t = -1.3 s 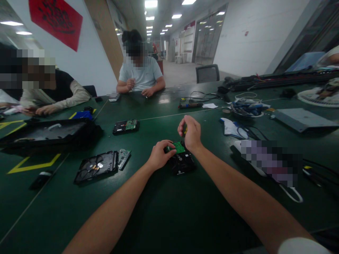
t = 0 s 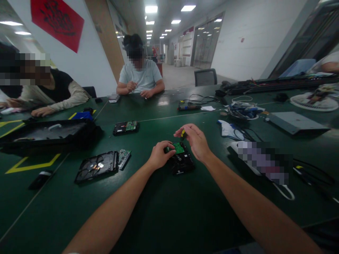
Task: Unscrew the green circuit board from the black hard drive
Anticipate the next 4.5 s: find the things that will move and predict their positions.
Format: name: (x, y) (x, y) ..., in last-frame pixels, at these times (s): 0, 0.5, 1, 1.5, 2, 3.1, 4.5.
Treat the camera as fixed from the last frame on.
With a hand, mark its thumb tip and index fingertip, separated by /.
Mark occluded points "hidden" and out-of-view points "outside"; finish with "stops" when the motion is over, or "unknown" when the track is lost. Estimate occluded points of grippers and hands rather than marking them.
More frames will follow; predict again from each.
right hand: (185, 126)/(181, 130) (185, 126)/(179, 129) (192, 124)/(181, 130) (190, 125)/(184, 131) (187, 126)/(183, 129) (182, 127)/(181, 124) (183, 125)/(182, 123)

